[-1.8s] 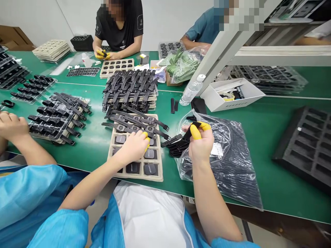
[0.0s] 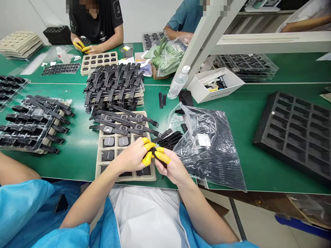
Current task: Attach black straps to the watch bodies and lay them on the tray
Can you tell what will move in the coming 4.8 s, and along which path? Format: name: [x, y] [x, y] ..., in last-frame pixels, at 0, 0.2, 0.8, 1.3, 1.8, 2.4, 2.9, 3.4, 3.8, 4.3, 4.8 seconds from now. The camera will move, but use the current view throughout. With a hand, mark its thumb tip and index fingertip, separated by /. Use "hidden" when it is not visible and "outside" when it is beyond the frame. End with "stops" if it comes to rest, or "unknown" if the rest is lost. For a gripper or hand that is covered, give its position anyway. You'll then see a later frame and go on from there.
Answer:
black watch body: [151, 149] [150, 150] [136, 139] [152, 150] [154, 149] [154, 150] [141, 140] [138, 137] stops
black watch body: [123, 141] [123, 141] [123, 141] [123, 141] [123, 141] [123, 141] [123, 141] [123, 141] [134, 144] [148, 147] [150, 153]
black watch strap pair: [159, 157] [159, 158] [148, 152] [157, 160] [159, 158] [161, 155] [149, 142] hidden hidden hidden hidden
black watch strap pair: hidden hidden hidden hidden hidden hidden hidden hidden [191, 142] [158, 162] [157, 161]
left hand: [149, 155]/[157, 147] [148, 156]/[155, 149] [142, 139]/[140, 135] [145, 153]/[161, 143] [149, 154]/[161, 143] [149, 155]/[160, 142] [124, 132]/[128, 135] [120, 147]/[121, 144] [126, 147]/[123, 146] [149, 151]/[150, 145] [147, 154]/[157, 144]
right hand: [155, 151]/[155, 156] [155, 151]/[155, 156] [153, 156]/[154, 165] [152, 154]/[152, 158] [156, 150]/[158, 155] [155, 156]/[155, 154] [157, 143]/[155, 143] [166, 132]/[170, 130] [188, 127]/[196, 130] [156, 155]/[154, 156] [155, 155]/[158, 163]

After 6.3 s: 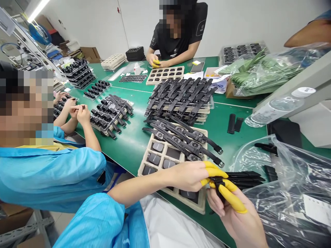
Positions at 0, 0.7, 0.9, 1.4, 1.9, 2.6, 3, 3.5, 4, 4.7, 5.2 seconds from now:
black watch body: [214, 180] [216, 174] [216, 175] [189, 139] [218, 174] [224, 177] [221, 177] [176, 152] [179, 148] stops
black watch body: [158, 147] [158, 147] [158, 147] [158, 147] [158, 147] [158, 147] [158, 147] hidden hidden [171, 143] [210, 173]
black watch strap pair: [220, 191] [225, 187] [225, 189] [207, 165] [214, 195] [226, 187] [225, 186] [186, 158] hidden hidden hidden
black watch strap pair: hidden hidden hidden hidden hidden hidden hidden hidden hidden [261, 194] [220, 188]
left hand: [205, 177]/[223, 174] [209, 179]/[225, 174] [209, 179]/[225, 176] [194, 141]/[190, 139] [203, 172]/[232, 174] [212, 181]/[236, 176] [213, 183]/[234, 173] [160, 138]/[164, 142] [155, 145]/[154, 144] [175, 148]/[176, 142] [203, 173]/[228, 174]
right hand: [220, 184]/[219, 195] [222, 178]/[218, 183] [221, 179]/[217, 185] [226, 187]/[221, 195] [218, 180]/[214, 186] [227, 180]/[223, 187] [225, 184]/[220, 184] [195, 162]/[193, 159] [244, 167]/[257, 170] [283, 178]/[256, 176] [217, 181]/[210, 184]

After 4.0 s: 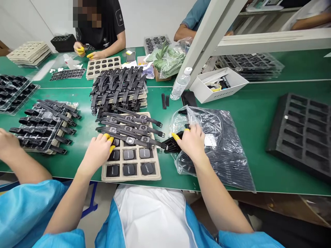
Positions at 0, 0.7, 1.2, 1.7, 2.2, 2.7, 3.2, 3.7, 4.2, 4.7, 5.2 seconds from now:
black watch body: hidden [119, 138] [155, 150] [155, 149] [156, 150] [130, 134] [155, 150] [157, 149] [159, 150] [115, 139] [113, 143]
black watch strap pair: hidden [181, 151] [162, 159] [163, 158] [164, 160] [148, 148] [159, 168] [162, 158] [162, 157] hidden hidden
left hand: [111, 145]/[111, 144] [123, 142]/[124, 136] [150, 152]/[164, 146] [152, 155]/[163, 144] [152, 154]/[161, 147] [137, 134]/[135, 132] [148, 153]/[163, 144] [153, 155]/[163, 143] [154, 155]/[164, 143] [111, 142]/[117, 143] [106, 140]/[107, 142]
right hand: [175, 133]/[182, 132] [186, 135]/[176, 139] [158, 155]/[156, 159] [160, 150]/[159, 154] [158, 152]/[158, 157] [158, 157]/[159, 166] [154, 155]/[156, 159] [159, 151]/[160, 155] [160, 151]/[159, 154] [174, 136]/[173, 132] [175, 135]/[183, 134]

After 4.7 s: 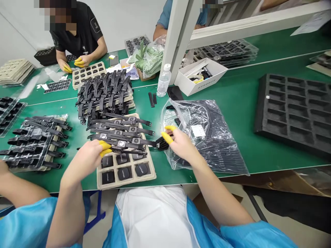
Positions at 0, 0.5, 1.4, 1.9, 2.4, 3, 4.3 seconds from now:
black watch body: [138, 155] [138, 155] [143, 152] [146, 150] [148, 152] stops
black watch strap pair: hidden hidden [170, 153] [153, 162] [154, 160] [156, 160] [156, 163]
left hand: [102, 151]/[109, 151] [98, 149]/[100, 151] [138, 158]/[138, 159] [143, 154]/[151, 147] [144, 155]/[153, 145] [144, 158]/[152, 150] [144, 159]/[151, 152]
right hand: [163, 134]/[163, 131] [166, 133]/[174, 130] [173, 136]/[166, 144] [150, 157]/[148, 159] [151, 154]/[151, 157] stops

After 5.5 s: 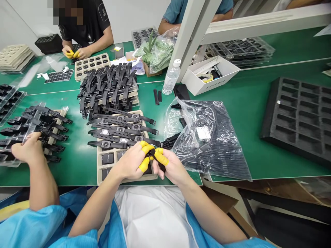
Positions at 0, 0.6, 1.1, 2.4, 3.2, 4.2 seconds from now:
left hand: [148, 159]/[155, 152] [148, 158]/[156, 150] [146, 159]/[155, 151] [144, 155]/[159, 148] [149, 164]/[161, 151] [148, 160]/[158, 150]
right hand: [155, 151]/[154, 159] [156, 151]/[154, 158] [154, 152]/[154, 159] [156, 152]/[156, 158] [158, 157]/[155, 163] [154, 156]/[153, 162]

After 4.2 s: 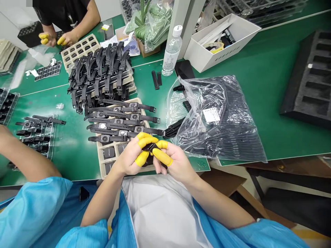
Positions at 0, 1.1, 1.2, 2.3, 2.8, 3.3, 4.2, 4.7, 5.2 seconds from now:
black watch body: [149, 147] [151, 144] [151, 144] [154, 147] [141, 146] stops
black watch body: hidden hidden hidden hidden [126, 151] [132, 153] [146, 157] [149, 162] [148, 163]
black watch strap pair: [158, 158] [157, 162] [157, 163] [161, 153] [151, 147] hidden hidden hidden hidden
black watch strap pair: hidden hidden hidden hidden hidden hidden [159, 163] [158, 169] [157, 171]
left hand: [148, 153]/[158, 142] [145, 147]/[158, 136] [145, 146]/[157, 137] [149, 155]/[160, 138] [123, 143]/[126, 144] [123, 152]/[121, 152] [145, 160]/[151, 150] [145, 165]/[153, 152] [146, 170]/[154, 156]
right hand: [154, 149]/[154, 154] [154, 146]/[156, 151] [155, 146]/[156, 150] [155, 152]/[156, 151] [161, 146]/[158, 144] [175, 118]/[180, 116] [159, 165]/[156, 165] [155, 165]/[155, 168] [152, 166]/[154, 170]

